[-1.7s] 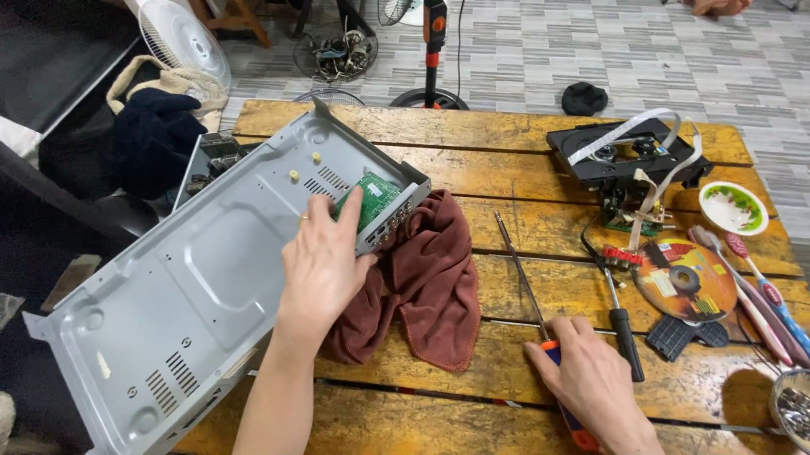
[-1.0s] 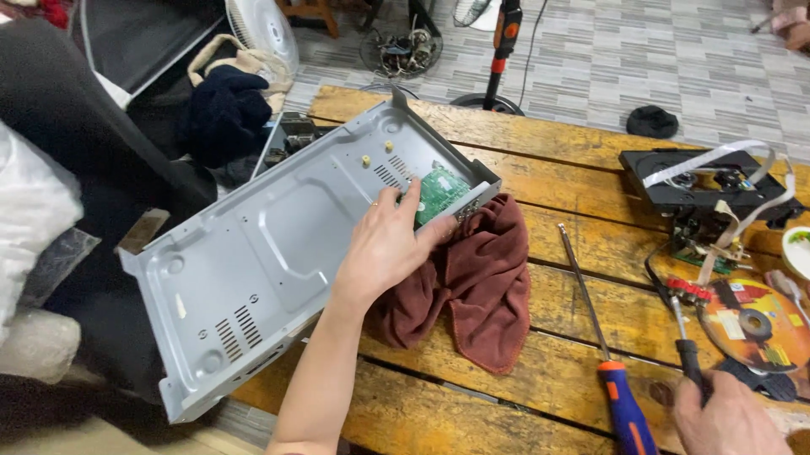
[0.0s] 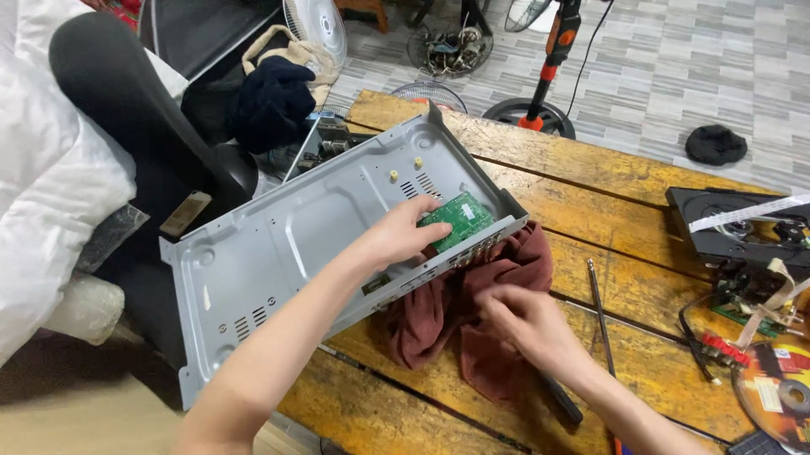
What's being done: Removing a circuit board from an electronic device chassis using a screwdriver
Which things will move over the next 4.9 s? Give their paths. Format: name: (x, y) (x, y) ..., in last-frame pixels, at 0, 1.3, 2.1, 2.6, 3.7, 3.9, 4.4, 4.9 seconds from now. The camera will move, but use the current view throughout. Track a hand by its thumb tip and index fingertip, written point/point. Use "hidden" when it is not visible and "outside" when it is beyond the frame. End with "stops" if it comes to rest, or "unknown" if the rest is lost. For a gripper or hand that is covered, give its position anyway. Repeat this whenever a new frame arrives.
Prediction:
gray metal device chassis: (329, 246) (338, 231) (344, 232) (354, 237) stops
small black-handled screwdriver: (552, 385) hidden (540, 371) (506, 339) (489, 320) (491, 319) (503, 316) (506, 312)
left hand: (449, 225)/(439, 205) (453, 230)/(448, 217) (466, 254)/(442, 200) (452, 274)/(457, 210) (452, 266)/(455, 212) (455, 269)/(454, 212) (458, 268)/(455, 213) (444, 264)/(453, 215)
right hand: (483, 303)/(475, 308) (459, 270)/(456, 277) (526, 400)/(554, 357) (516, 369)/(501, 318) (499, 349)/(484, 301) (501, 345)/(483, 301) (514, 332)/(487, 298) (520, 334)/(514, 311)

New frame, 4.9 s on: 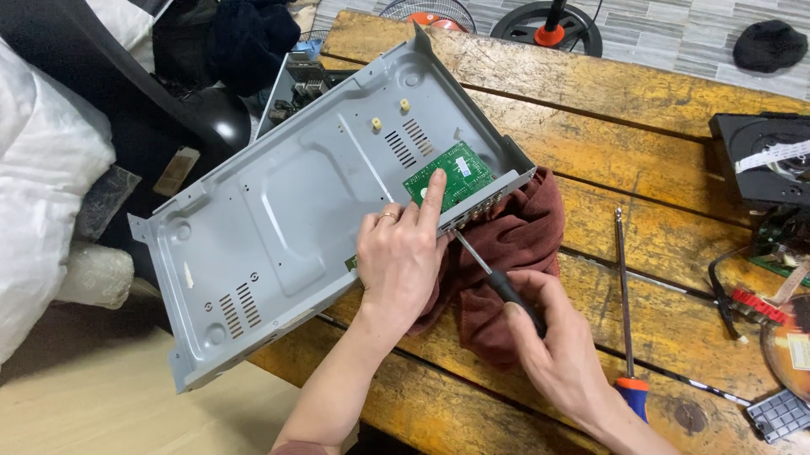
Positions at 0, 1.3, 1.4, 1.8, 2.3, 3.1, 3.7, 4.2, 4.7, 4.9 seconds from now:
gray metal device chassis: (319, 207) (314, 209) (314, 209) (301, 219) (290, 238) (293, 240) (295, 241) (297, 241) (295, 240) (293, 246)
small black-handled screwdriver: (501, 283) (505, 273) (514, 276) (518, 237) (509, 238) (502, 233) (492, 245) (502, 235) (498, 229) (475, 244)
left hand: (432, 228)/(438, 174) (440, 234)/(433, 177) (439, 233)/(433, 176) (438, 238)/(441, 182) (419, 234)/(433, 196) stops
right hand: (517, 307)/(511, 279) (522, 305)/(524, 276) (529, 310)/(530, 284) (479, 236)/(475, 247) (466, 229)/(469, 236) (456, 238)/(458, 252) (454, 242)/(454, 242) (462, 234)/(458, 237) (462, 237)/(461, 237) (460, 247)/(462, 243)

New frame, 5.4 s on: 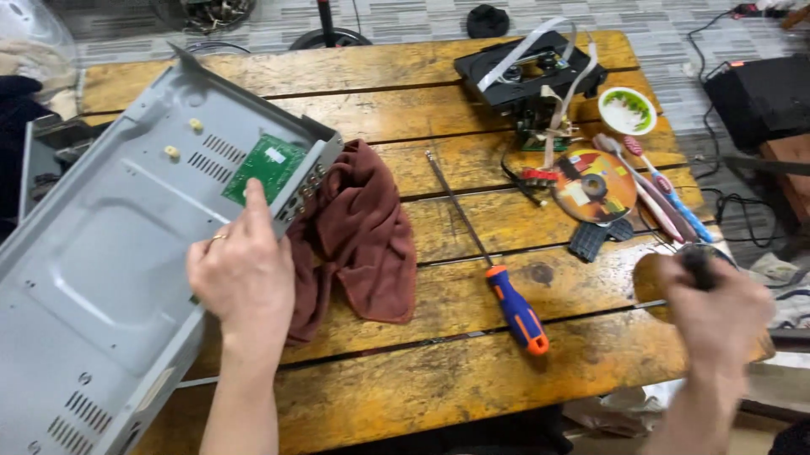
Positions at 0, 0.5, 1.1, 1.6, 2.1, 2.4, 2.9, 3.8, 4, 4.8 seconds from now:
gray metal device chassis: (127, 259) (115, 286) (112, 293) (100, 301) stops
small black-handled screwdriver: (696, 263) (538, 237) (319, 201) (320, 203) (324, 204) (329, 204) (338, 205) (315, 213) (310, 221) (294, 241)
left hand: (270, 228)/(255, 180) (288, 248)/(260, 182) (277, 244)/(267, 191) (270, 243)/(261, 192) (270, 238)/(250, 183) (275, 238)/(244, 182) (272, 233)/(249, 182) (272, 233)/(253, 186) (271, 231)/(249, 183) (274, 235)/(244, 181)
right hand: (666, 262)/(679, 257) (609, 247)/(606, 241) (303, 216)/(310, 235) (290, 215)/(297, 233) (289, 217)/(298, 234) (296, 216)/(308, 237) (295, 223)/(304, 233) (302, 226)/(300, 237) (302, 229)/(300, 232) (294, 239)/(292, 228)

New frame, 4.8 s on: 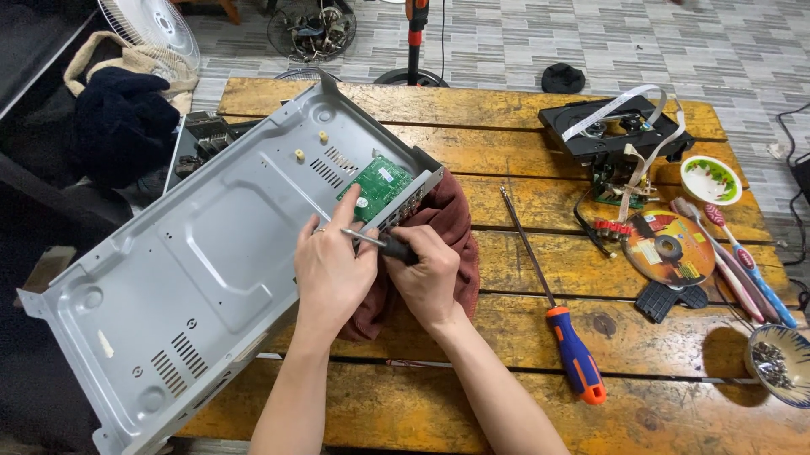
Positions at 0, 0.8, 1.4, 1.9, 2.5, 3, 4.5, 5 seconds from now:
small black-handled screwdriver: (386, 245) (402, 248) (424, 228) (400, 248) (423, 228) (431, 227) (418, 229) (427, 226)

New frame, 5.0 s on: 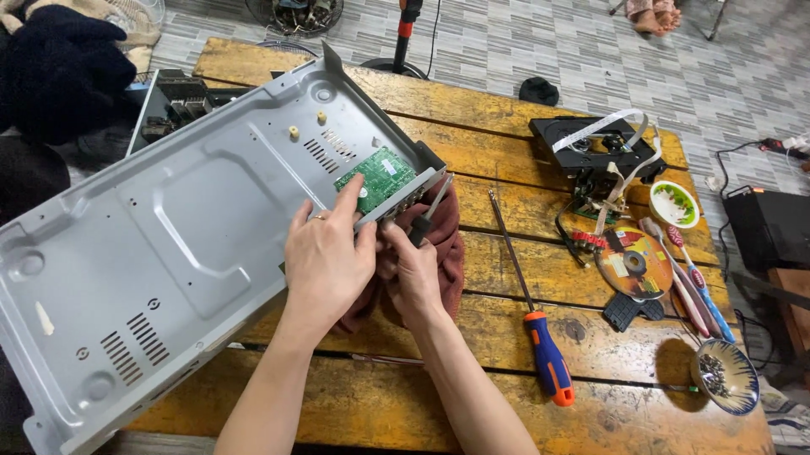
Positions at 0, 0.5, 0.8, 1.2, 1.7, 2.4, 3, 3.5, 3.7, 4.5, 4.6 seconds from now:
gray metal device chassis: (202, 234) (199, 233) (197, 233) (202, 238) (238, 214) (221, 246) (224, 239) stops
small black-handled screwdriver: (423, 222) (420, 232) (406, 242) (662, 329) (753, 372) (563, 293) (469, 257) (459, 264) (469, 268) (458, 265) (458, 265)
left hand: (368, 226)/(360, 177) (371, 226)/(363, 188) (370, 225)/(362, 190) (382, 224)/(369, 187) (382, 228)/(373, 186) (402, 271)/(390, 164) (380, 255)/(378, 165) (383, 254)/(379, 170) stops
right hand: (384, 222)/(388, 239) (381, 229)/(385, 230) (387, 233)/(389, 229) (635, 321)/(642, 334) (736, 377)/(741, 387) (536, 306)/(532, 314) (460, 269)/(464, 256) (459, 279)/(453, 251) (468, 285)/(467, 252) (460, 283)/(458, 251) (460, 284)/(457, 252)

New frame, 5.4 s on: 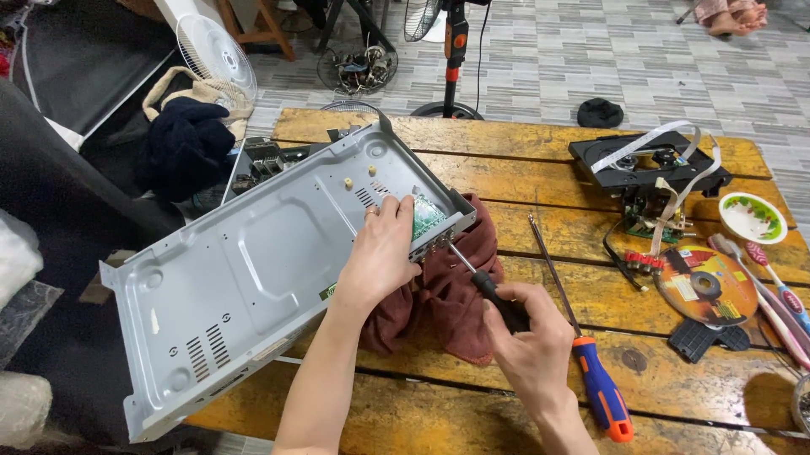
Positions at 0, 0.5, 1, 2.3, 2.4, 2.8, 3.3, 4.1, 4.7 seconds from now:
small black-handled screwdriver: (486, 284) (483, 289) (498, 281) (528, 282) (537, 291) (546, 301) (681, 355) (665, 354) (665, 354)
long blue and orange screwdriver: (580, 335) (580, 335) (580, 335) (580, 335) (580, 335) (580, 335) (580, 335) (586, 358) (581, 385)
left hand: (415, 271)/(407, 204) (415, 271)/(408, 205) (420, 276)/(411, 200) (423, 277)/(412, 200) (421, 280)/(411, 200) (420, 278)/(411, 198) (422, 276)/(412, 200) (430, 271)/(410, 200) (456, 252)/(410, 199)
right hand: (487, 302)/(497, 292) (480, 318)/(496, 307) (507, 310)/(505, 296) (534, 300)/(547, 294) (549, 290)/(553, 295) (578, 272)/(565, 281) (696, 376)/(707, 375) (570, 377)/(559, 331) (555, 411)/(530, 355)

